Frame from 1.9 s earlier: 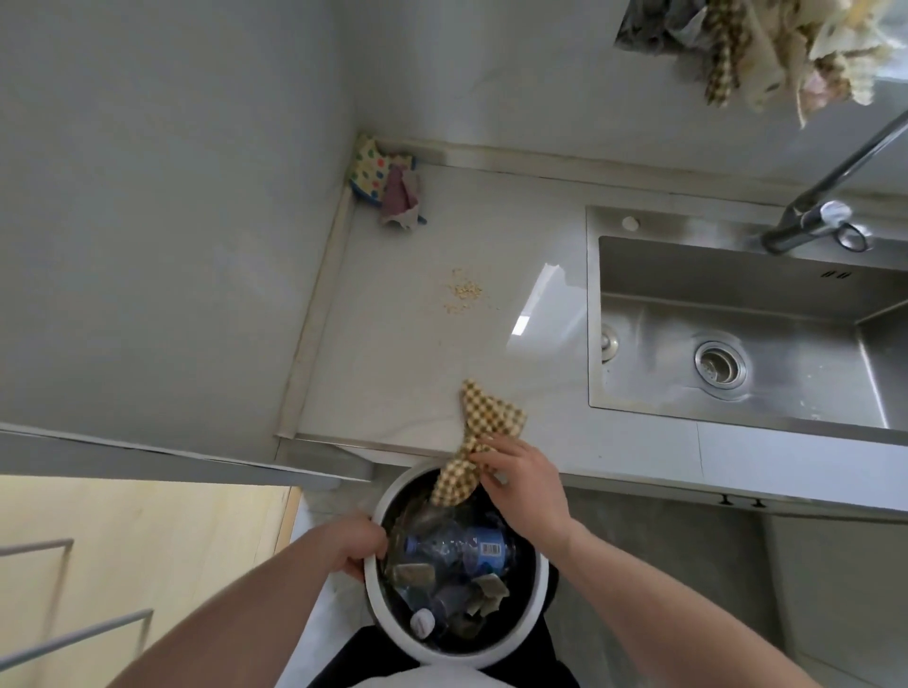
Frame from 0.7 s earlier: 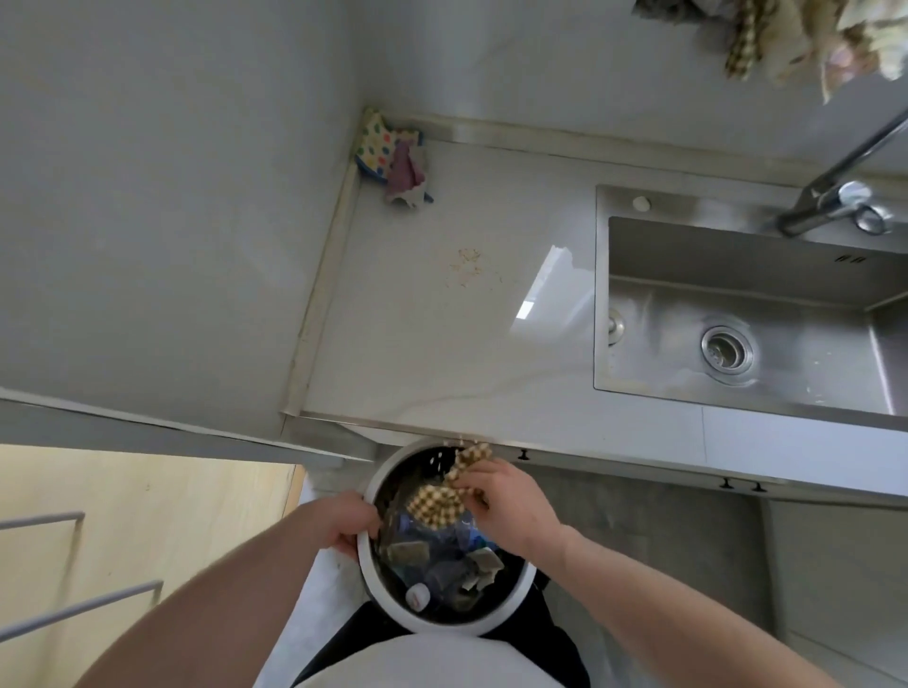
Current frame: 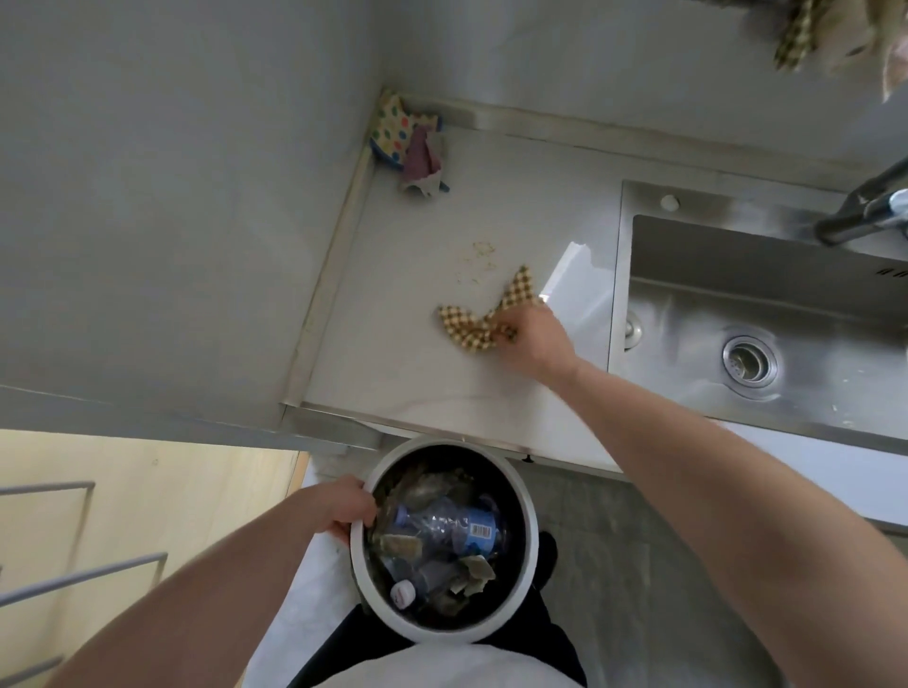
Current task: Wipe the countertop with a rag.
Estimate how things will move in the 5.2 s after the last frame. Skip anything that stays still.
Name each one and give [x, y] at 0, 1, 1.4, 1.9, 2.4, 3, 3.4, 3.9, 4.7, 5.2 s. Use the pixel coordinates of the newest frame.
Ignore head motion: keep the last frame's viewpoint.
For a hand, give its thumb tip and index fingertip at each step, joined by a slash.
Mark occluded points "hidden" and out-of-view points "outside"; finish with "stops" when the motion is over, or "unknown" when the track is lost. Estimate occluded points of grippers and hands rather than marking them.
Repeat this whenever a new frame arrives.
yellow checkered rag: [490, 319] [511, 228] [494, 267] [510, 353] [493, 236] [456, 364] [546, 312] [493, 374] [486, 326] [434, 466]
left hand: [367, 527]/[376, 510] [362, 514]/[381, 487] [368, 519]/[386, 491] [369, 520]/[388, 496] [371, 519]/[388, 496] [369, 523]/[389, 500] [371, 525]/[390, 501] [374, 524]/[392, 500] [366, 522]/[385, 490] [356, 510]/[374, 486]
right hand: [502, 342]/[489, 331] [527, 245]/[520, 233] [491, 300]/[481, 286] [532, 372]/[515, 352] [494, 249]/[489, 244] [474, 393]/[458, 382] [558, 332]/[548, 316] [512, 395]/[498, 382] [501, 343]/[496, 330] [460, 471]/[441, 461]

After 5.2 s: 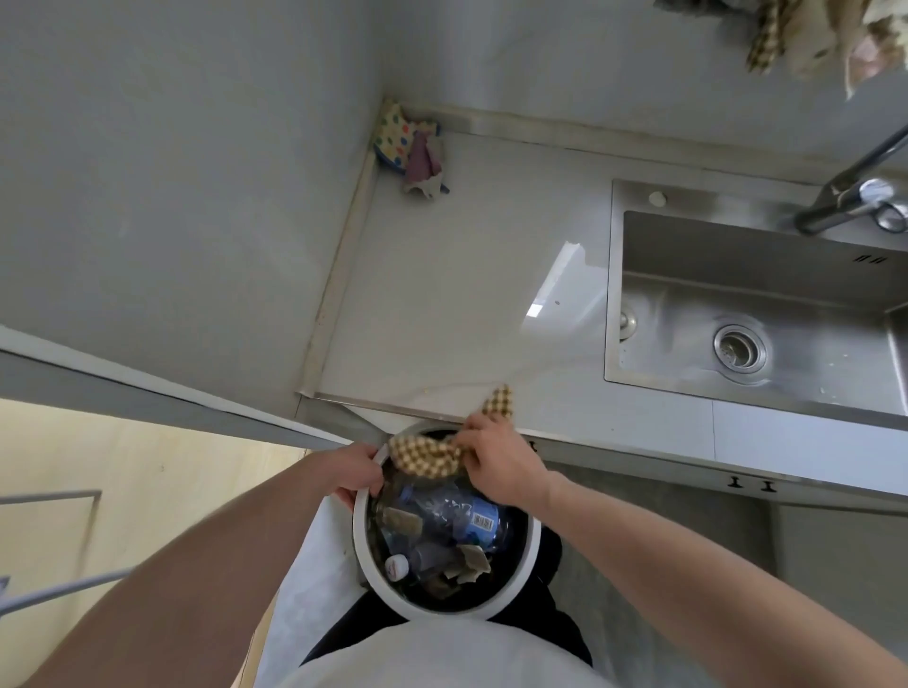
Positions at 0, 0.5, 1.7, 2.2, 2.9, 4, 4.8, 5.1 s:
yellow checkered rag: [444, 448] [447, 318] [582, 270] [499, 396] [639, 392] [874, 567] outside outside
round white-rimmed trash bin: [447, 523] [445, 523] [452, 528] [462, 529] [496, 537] [647, 598] outside outside
left hand: [370, 493]/[386, 472] [367, 497]/[388, 474] [377, 498]/[395, 476] [386, 508]/[401, 487] [417, 525]/[431, 504] [560, 564]/[571, 553] [834, 604]/[832, 593] [890, 588]/[883, 579]
right hand: [469, 451]/[450, 444] [459, 338]/[455, 322] [587, 300]/[587, 282] [521, 438]/[505, 409] [654, 435]/[653, 404] [906, 623]/[896, 588] outside outside

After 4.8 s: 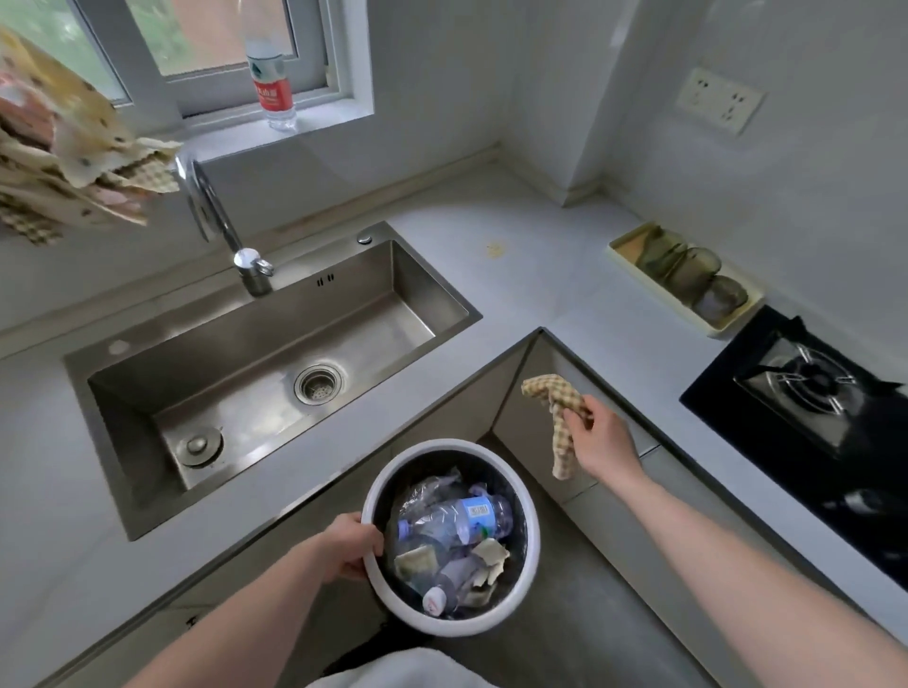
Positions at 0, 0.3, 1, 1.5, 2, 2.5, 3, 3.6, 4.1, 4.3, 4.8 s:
yellow checkered rag: [559, 411] [616, 361] [592, 311] [572, 287] [535, 228] [484, 243] [493, 238] [489, 287] [501, 351] [510, 370] [497, 262]
round white-rimmed trash bin: [451, 538] [478, 494] [525, 460] [523, 442] [530, 428] [540, 421] [543, 414] stops
left hand: [373, 557]/[381, 544] [406, 504]/[413, 496] [474, 486]/[475, 479] [481, 474]/[479, 467] [500, 459]/[493, 456] [516, 456]/[508, 447] [510, 446]/[502, 436] [506, 442]/[499, 434] [504, 439]/[497, 432] stops
right hand: [568, 411]/[566, 413] [628, 355]/[628, 361] [601, 343]/[594, 308] [583, 322]/[568, 291] [543, 253]/[530, 234] [514, 254]/[485, 253] [525, 250]/[496, 241] [521, 294]/[491, 293] [539, 358]/[509, 356] [551, 368]/[523, 368] [530, 267]/[502, 255]

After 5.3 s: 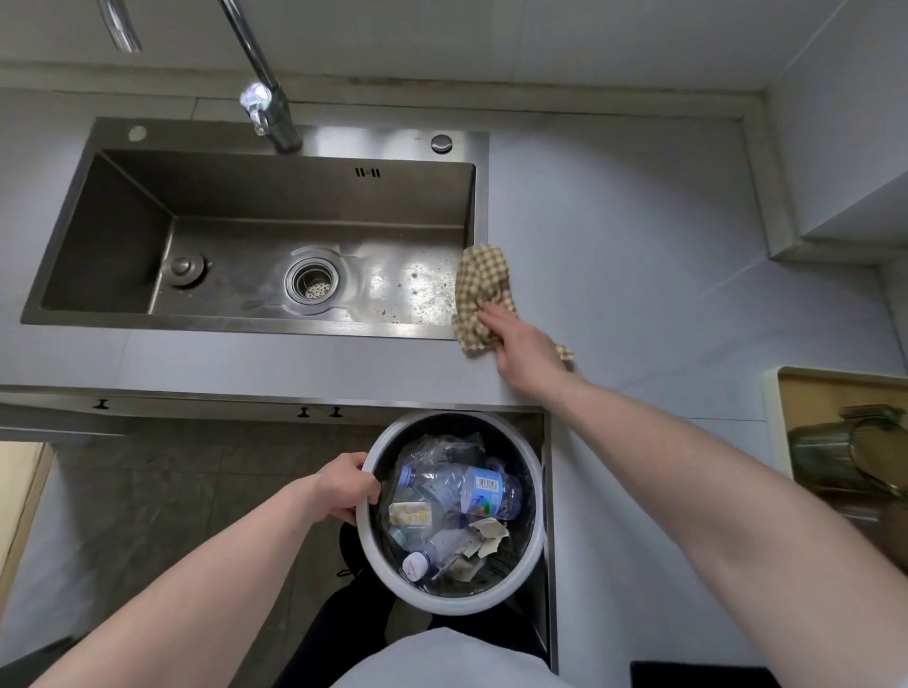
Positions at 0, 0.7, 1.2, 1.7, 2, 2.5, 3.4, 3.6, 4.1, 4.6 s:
yellow checkered rag: [485, 298] [620, 283] [683, 214] [561, 184] [519, 257] [436, 455] [481, 475] [566, 406] [690, 419] [428, 511]
right hand: [501, 349]/[480, 310] [661, 315]/[647, 284] [654, 258]/[671, 226] [565, 232]/[558, 200] [518, 291]/[514, 273] [478, 492]/[446, 469] [524, 499]/[495, 476] [625, 438]/[607, 403] [675, 475]/[679, 433] [463, 549]/[445, 516]

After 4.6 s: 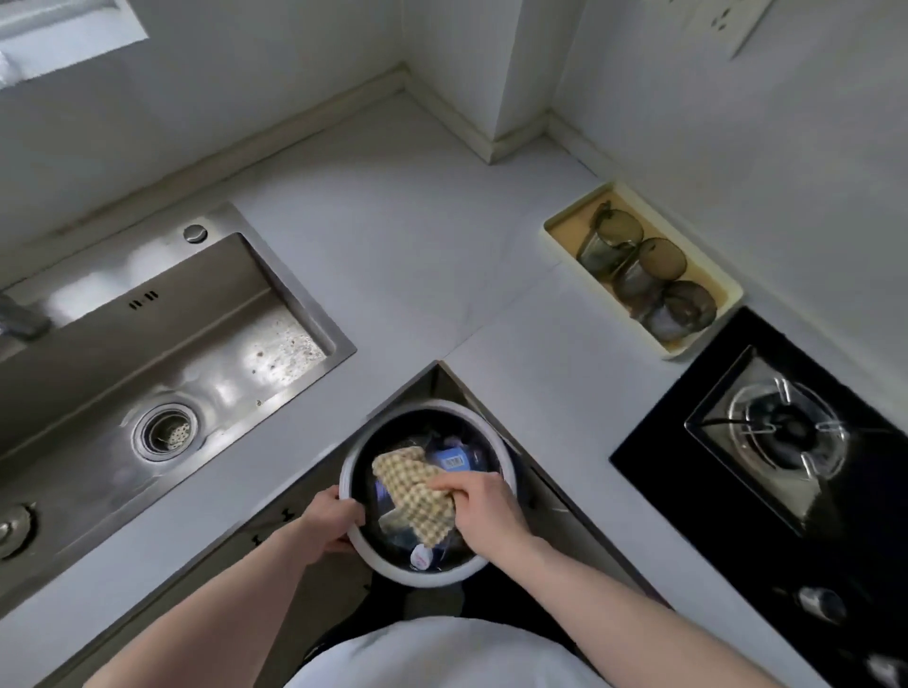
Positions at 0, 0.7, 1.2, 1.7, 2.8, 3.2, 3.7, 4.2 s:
yellow checkered rag: [416, 491] [614, 453] [636, 608] [752, 542] outside outside [837, 652] outside
round white-rimmed trash bin: [428, 492] [482, 560] [548, 622] [569, 648] outside outside outside outside
left hand: [356, 523]/[360, 508] [407, 570]/[415, 555] [473, 638]/[477, 620] [492, 664]/[497, 646] [519, 681]/[527, 667] outside outside outside
right hand: [460, 490]/[430, 482] [661, 500]/[637, 440] [677, 634]/[645, 596] [805, 568]/[786, 527] outside outside [844, 674]/[835, 636] outside

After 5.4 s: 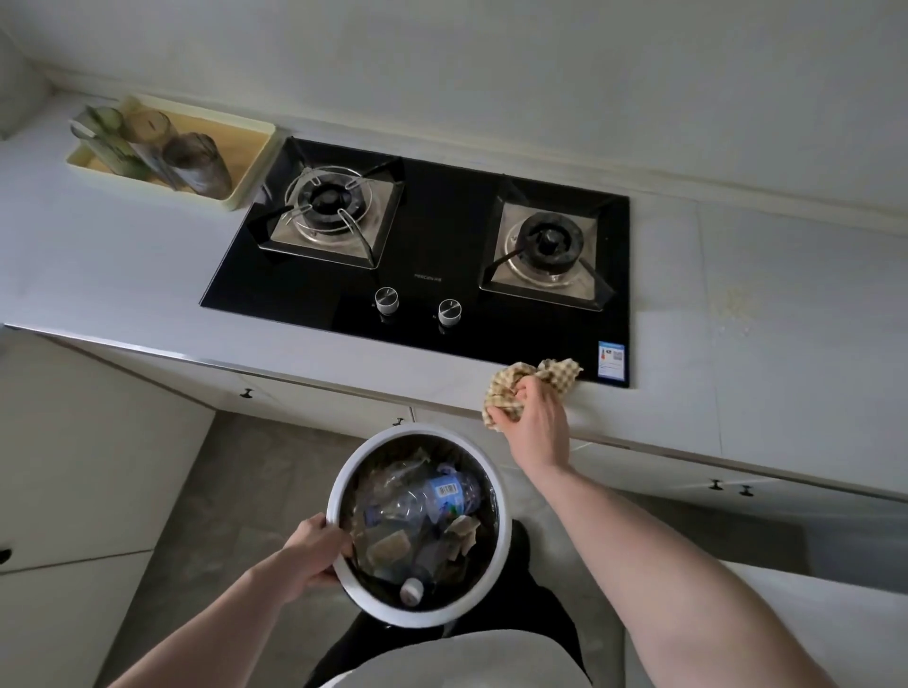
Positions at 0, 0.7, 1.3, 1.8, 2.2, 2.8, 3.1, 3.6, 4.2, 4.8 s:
yellow checkered rag: [522, 386] [554, 475] [787, 390] [663, 468] [803, 393] [728, 401] [791, 314] [752, 313] [704, 400] [723, 366]
round white-rimmed trash bin: [418, 525] [525, 523] [597, 541] [618, 541] [616, 543] [646, 548] [635, 548] [636, 547] [646, 540] [641, 538]
left hand: [340, 555]/[348, 539] [479, 582]/[476, 562] [549, 589]/[546, 576] [563, 581]/[563, 563] [554, 569]/[554, 550] [572, 544]/[581, 524] [561, 530]/[568, 511] [561, 527]/[563, 509] [570, 530]/[576, 515] [565, 526]/[575, 512]
right hand: [489, 412]/[517, 393] [572, 475]/[547, 455] [797, 400]/[789, 386] [677, 483]/[656, 466] [813, 407]/[807, 392] [745, 414]/[731, 397] [813, 331]/[799, 314] [743, 324]/[730, 308] [709, 423]/[684, 401] [738, 367]/[719, 350]

